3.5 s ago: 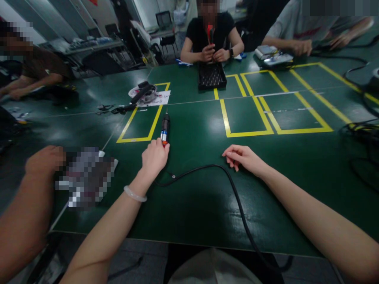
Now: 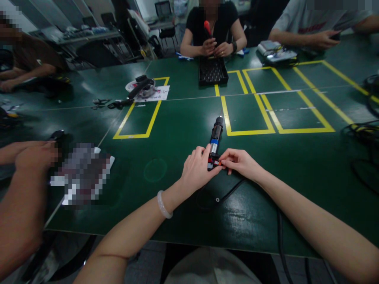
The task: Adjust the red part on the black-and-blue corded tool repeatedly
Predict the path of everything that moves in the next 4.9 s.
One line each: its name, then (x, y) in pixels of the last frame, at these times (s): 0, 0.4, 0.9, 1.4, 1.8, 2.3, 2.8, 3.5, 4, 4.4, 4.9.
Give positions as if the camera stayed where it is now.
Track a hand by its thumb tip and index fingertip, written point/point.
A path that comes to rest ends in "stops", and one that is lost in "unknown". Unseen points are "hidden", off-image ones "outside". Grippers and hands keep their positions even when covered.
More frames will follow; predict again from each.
black-and-blue corded electric screwdriver: (214, 144) (214, 144) (186, 137) (139, 124) (127, 118) (127, 117) (156, 129) (213, 144) stops
left hand: (221, 166)/(211, 146) (217, 165)/(212, 145) (189, 155)/(184, 137) (146, 135)/(135, 127) (136, 132)/(122, 126) (131, 126)/(122, 129) (160, 139)/(153, 138) (218, 167)/(211, 147) (217, 170)/(211, 148) stops
right hand: (219, 163)/(222, 163) (224, 160)/(224, 159) (229, 153)/(226, 154) (229, 153)/(226, 155) (228, 152)/(226, 155) (227, 153)/(224, 156) (226, 152)/(228, 160) (216, 162)/(215, 162) (222, 161)/(221, 158) (218, 166)/(219, 162) (219, 165)/(222, 163)

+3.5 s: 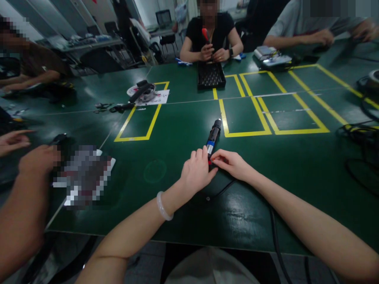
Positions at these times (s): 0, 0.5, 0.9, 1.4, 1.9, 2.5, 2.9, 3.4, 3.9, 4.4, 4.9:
black-and-blue corded electric screwdriver: (211, 145) (211, 145) (211, 144) (212, 145) (212, 145) (208, 144) (167, 133) (127, 121) (127, 121) (138, 125) (189, 139)
left hand: (215, 167)/(208, 148) (214, 170)/(209, 149) (215, 171)/(209, 149) (215, 171)/(208, 150) (219, 167)/(210, 147) (209, 165)/(205, 145) (171, 148)/(163, 136) (134, 134)/(124, 130) (132, 130)/(122, 131) (142, 134)/(134, 137) (191, 153)/(184, 145)
right hand: (213, 162)/(212, 162) (219, 161)/(218, 159) (215, 166)/(216, 162) (216, 165)/(219, 163) (217, 164)/(220, 163) (226, 152)/(224, 152) (226, 152)/(224, 153) (225, 152)/(223, 153) (223, 153)/(222, 154) (223, 154)/(221, 155) (224, 153)/(221, 152)

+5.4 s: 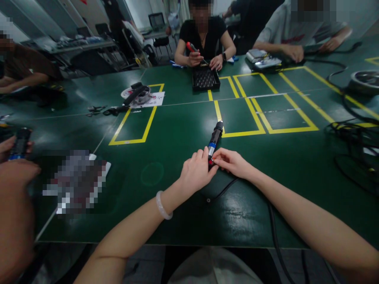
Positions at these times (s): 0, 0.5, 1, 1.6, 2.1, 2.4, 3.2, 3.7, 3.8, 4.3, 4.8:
black-and-blue corded electric screwdriver: (213, 146) (212, 146) (211, 144) (212, 144) (194, 141) (165, 134) (126, 125) (133, 125) (137, 127) (185, 140) (212, 146)
left hand: (216, 165)/(208, 148) (212, 171)/(208, 150) (212, 168)/(207, 147) (219, 163)/(210, 145) (197, 160)/(191, 142) (170, 149)/(162, 136) (132, 132)/(121, 133) (136, 134)/(128, 136) (140, 136)/(133, 138) (188, 154)/(181, 144) (216, 168)/(210, 148)
right hand: (213, 162)/(214, 161) (217, 162)/(217, 159) (215, 164)/(217, 159) (216, 159)/(219, 161) (222, 153)/(220, 155) (221, 153)/(220, 155) (220, 153)/(219, 155) (220, 153)/(219, 155) (220, 153)/(219, 156) (218, 155)/(216, 157) (214, 157)/(217, 158)

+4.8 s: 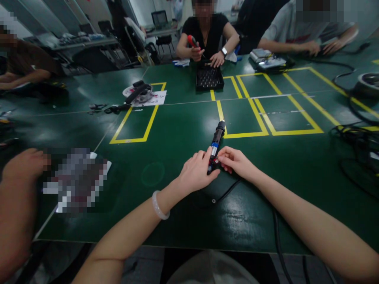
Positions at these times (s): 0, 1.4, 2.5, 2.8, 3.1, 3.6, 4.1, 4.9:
black-and-blue corded electric screwdriver: (214, 147) (217, 146) (132, 125) (123, 122) (123, 123) (124, 123) (155, 134) (208, 144)
left hand: (218, 169)/(212, 149) (222, 169)/(215, 149) (138, 136)/(129, 132) (128, 134)/(117, 130) (132, 135)/(117, 130) (127, 132)/(121, 135) (160, 145)/(154, 142) (215, 168)/(207, 148)
right hand: (217, 158)/(219, 159) (219, 167)/(224, 165) (223, 158)/(222, 160) (222, 157)/(222, 160) (222, 157)/(222, 160) (222, 157)/(221, 160) (221, 156)/(221, 159) (215, 160)/(216, 161)

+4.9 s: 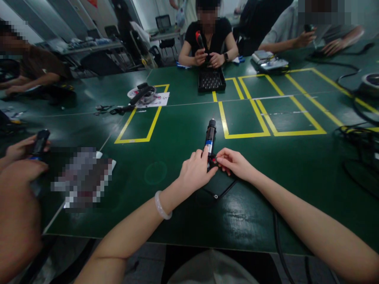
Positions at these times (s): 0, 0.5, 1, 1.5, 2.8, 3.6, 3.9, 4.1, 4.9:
black-and-blue corded electric screwdriver: (209, 144) (208, 144) (208, 144) (209, 143) (192, 140) (129, 124) (129, 122) (129, 122) (152, 133)
left hand: (216, 167)/(208, 147) (213, 168)/(208, 147) (213, 169)/(209, 147) (213, 169)/(208, 147) (195, 159)/(189, 142) (136, 134)/(126, 131) (139, 134)/(126, 130) (132, 132)/(125, 132) (156, 143)/(150, 139)
right hand: (216, 160)/(217, 161) (216, 158)/(218, 159) (215, 163)/(218, 161) (214, 162)/(217, 160) (227, 151)/(226, 153) (226, 152)/(225, 154) stops

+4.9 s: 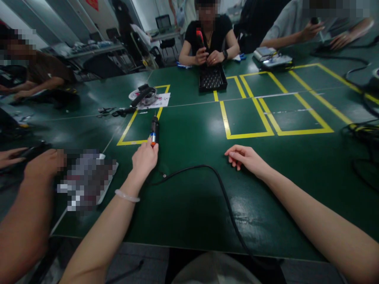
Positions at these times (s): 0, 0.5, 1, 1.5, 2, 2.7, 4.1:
black-and-blue corded electric screwdriver: (153, 134) (195, 144) (213, 146) (212, 146) (212, 146) (212, 146) (204, 144)
left hand: (158, 145)/(152, 141) (200, 161)/(194, 149) (219, 170)/(212, 151) (216, 172)/(211, 150) (216, 172)/(210, 151) (217, 171)/(212, 150) (207, 165)/(203, 146)
right hand: (228, 153)/(226, 156) (219, 164)/(219, 167) (216, 163)/(218, 163) (218, 160)/(220, 161) (219, 169)/(219, 166) (216, 168)/(220, 166) (228, 155)/(227, 158)

